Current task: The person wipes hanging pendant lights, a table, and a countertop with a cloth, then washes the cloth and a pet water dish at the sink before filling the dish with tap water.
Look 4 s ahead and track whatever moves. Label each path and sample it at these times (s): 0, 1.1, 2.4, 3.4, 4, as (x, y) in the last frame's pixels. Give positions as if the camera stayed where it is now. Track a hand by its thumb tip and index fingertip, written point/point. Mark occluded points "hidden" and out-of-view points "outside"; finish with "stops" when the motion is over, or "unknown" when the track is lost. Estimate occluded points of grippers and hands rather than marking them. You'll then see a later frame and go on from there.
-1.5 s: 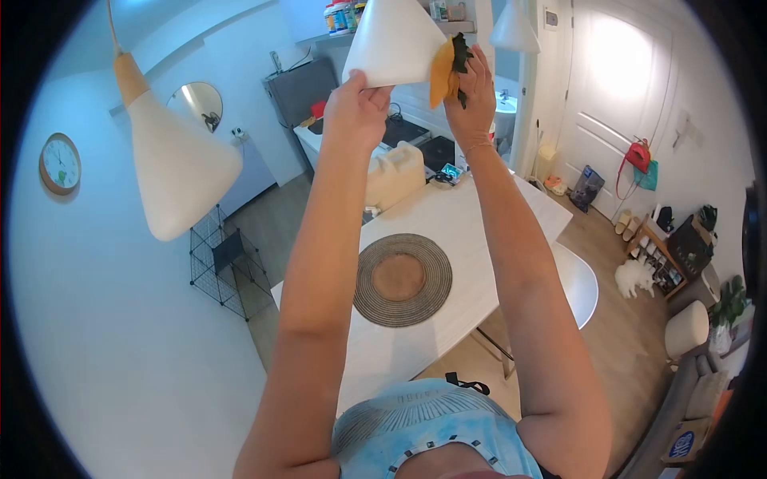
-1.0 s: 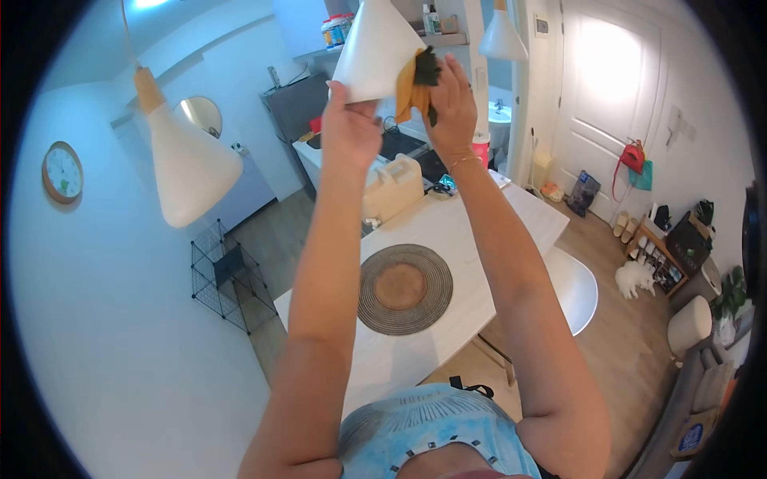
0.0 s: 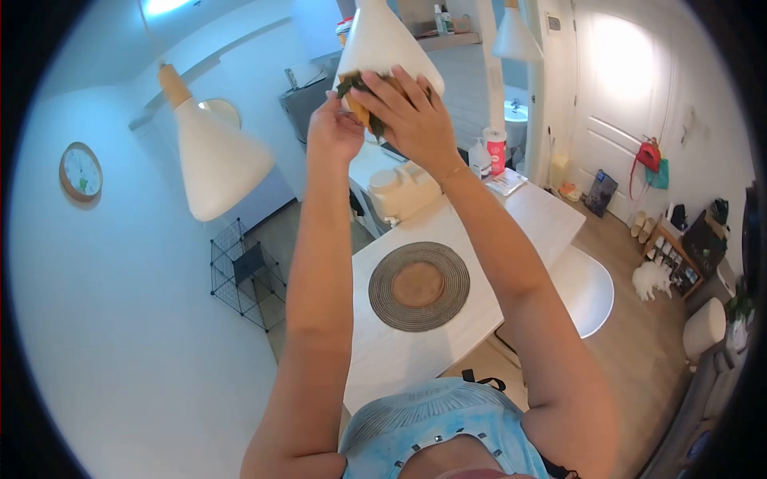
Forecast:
yellow and dark green cloth: (366, 102) (423, 142) (443, 142) (434, 125) (437, 127)
white cone pendant lamp: (386, 54) (410, 69) (443, 102) (434, 103) (419, 95)
left hand: (332, 92)/(344, 87) (356, 96)/(379, 91) (362, 377)/(365, 372) (347, 402)/(353, 395) (313, 360)/(316, 342)
right hand: (375, 116)/(359, 92) (417, 125)/(409, 131) (456, 113)/(452, 110) (443, 86)/(439, 88) (441, 95)/(437, 86)

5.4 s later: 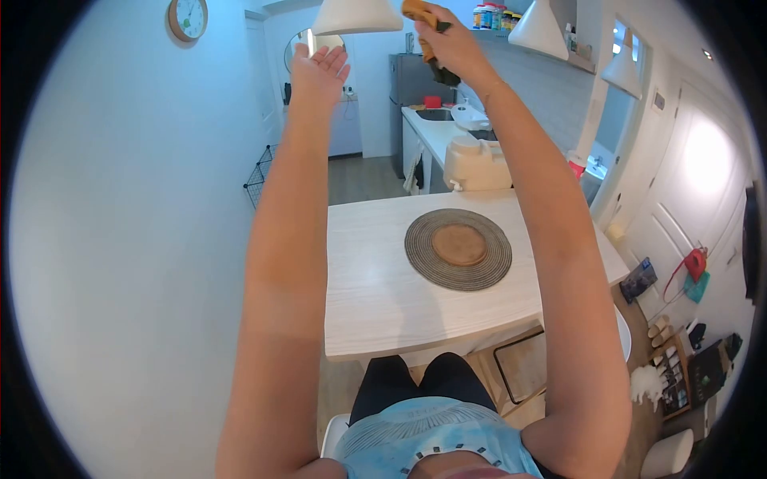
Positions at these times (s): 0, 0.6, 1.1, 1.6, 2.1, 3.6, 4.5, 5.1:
yellow and dark green cloth: (429, 36) (337, 14) (426, 81) (541, 279) (504, 289) (508, 296) (540, 299) (540, 332)
white cone pendant lamp: (357, 14) (303, 16) (339, 31) hidden hidden hidden hidden hidden
left hand: (303, 44)/(331, 47) (264, 25)/(320, 9) (273, 30)/(328, 23) (364, 312)/(346, 295) (370, 326)/(358, 308) (366, 327)/(354, 306) (517, 401)/(492, 406) (519, 473)/(515, 477)
right hand: (416, 22)/(412, 18) (339, 10)/outside (430, 86)/(424, 65) (549, 267)/(542, 267) (508, 285)/(506, 282) (512, 284)/(501, 289) (543, 287)/(533, 292) (541, 321)/(532, 326)

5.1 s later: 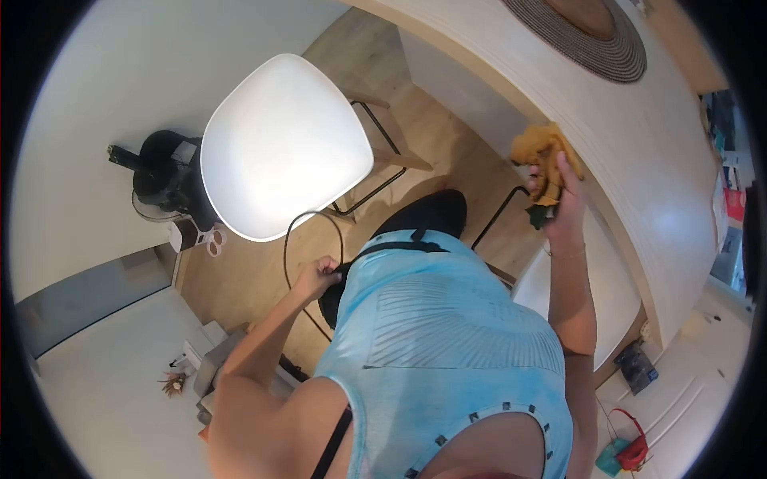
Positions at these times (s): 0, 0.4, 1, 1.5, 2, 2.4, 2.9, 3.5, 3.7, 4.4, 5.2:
yellow and dark green cloth: (545, 165) (453, 157) (331, 220) (398, 205) (501, 172) (498, 173) (484, 321) (491, 300) (484, 302) (393, 103) outside
white bar stool: (284, 146) (284, 146) (280, 151) (315, 152) (390, 124) (390, 126) (395, 124) (389, 127) (384, 129) (394, 114) (394, 114)
left hand: (341, 278)/(334, 275) (314, 332)/(314, 322) (217, 188)/(227, 189) (256, 206)/(261, 199) (329, 180)/(336, 172) (329, 186)/(336, 178) (322, 165)/(334, 165) (320, 171)/(332, 167) (321, 170)/(335, 167) (189, 107)/(196, 108) outside
right hand: (564, 153)/(548, 144) (463, 143)/(452, 141) (319, 197)/(326, 200) (389, 184)/(393, 188) (491, 150)/(491, 155) (489, 148)/(490, 154) (507, 324)/(504, 313) (513, 312)/(508, 301) (511, 315)/(505, 299) (395, 108)/(409, 99) outside

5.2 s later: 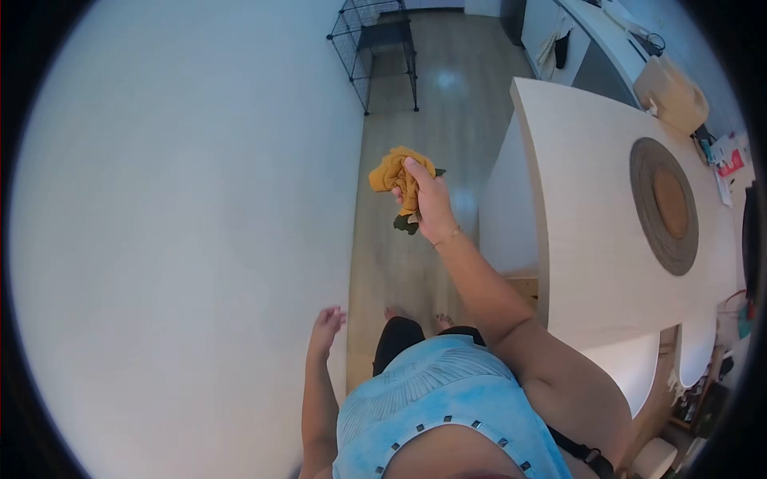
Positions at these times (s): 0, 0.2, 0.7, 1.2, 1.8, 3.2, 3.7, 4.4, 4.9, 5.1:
yellow and dark green cloth: (401, 180) (403, 123) (451, 57) (482, 2) (524, 5) outside outside stops
left hand: (337, 310)/(339, 308) (308, 286)/(310, 289) (350, 113)/(349, 119) (450, 42)/(451, 48) (496, 7)/(496, 12) outside outside outside stops
right hand: (409, 161)/(399, 163) (410, 106)/(403, 111) (457, 47)/(453, 53) outside (533, 1)/(529, 4) outside outside outside outside outside

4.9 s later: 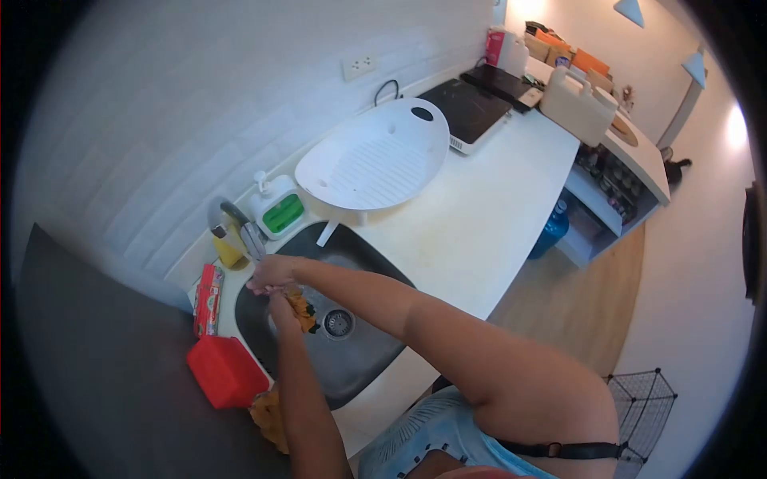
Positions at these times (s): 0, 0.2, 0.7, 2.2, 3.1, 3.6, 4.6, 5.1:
yellow and dark green cloth: (301, 311) (305, 304) (307, 308) (282, 295) (287, 309) (295, 309) (327, 316) hidden
left hand: (279, 282)/(277, 279) (284, 282)/(287, 279) (273, 296)/(286, 288) (271, 301)/(268, 295) (282, 278)/(278, 269) (296, 285)/(284, 269) (333, 313)/(327, 308) (312, 302)/(330, 303)
right hand: (255, 292)/(261, 292) (260, 285)/(261, 287) (285, 293)/(278, 290) (273, 286)/(274, 286) (269, 282)/(266, 284) (271, 282)/(266, 283) (312, 281)/(310, 299) (308, 355)/(311, 341)

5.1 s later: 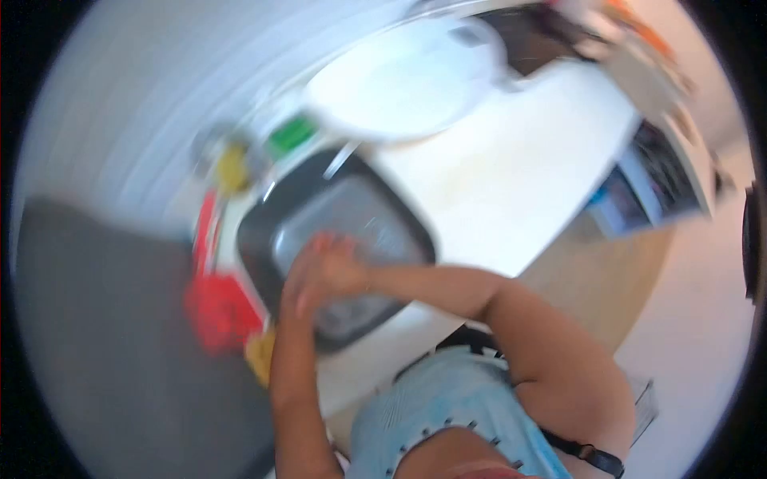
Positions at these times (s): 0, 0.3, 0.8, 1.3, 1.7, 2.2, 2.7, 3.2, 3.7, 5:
yellow and dark green cloth: hidden hidden hidden hidden hidden hidden hidden hidden (303, 280) (355, 356)
yellow cloth: (260, 356) (260, 356) (260, 356) (260, 356) (260, 356) (260, 356) (260, 356) (260, 356) (260, 356) (283, 368)
left hand: (315, 238)/(335, 240) (356, 219)/(359, 233) (379, 228)/(370, 215) (316, 210)/(346, 202) (328, 193)/(330, 222) (356, 226)/(344, 249) (359, 246)/(349, 258) (342, 244)/(337, 260) (273, 259)/(291, 242) (296, 371)/(278, 356)
right hand: (304, 300)/(310, 282) (320, 263)/(331, 269) (367, 199)/(355, 223) (337, 174)/(341, 203) (303, 301)/(312, 279) (321, 310)/(326, 303) (317, 323)/(311, 318) (315, 326)/(317, 319) (309, 270)/(298, 246) (358, 382)/(332, 373)

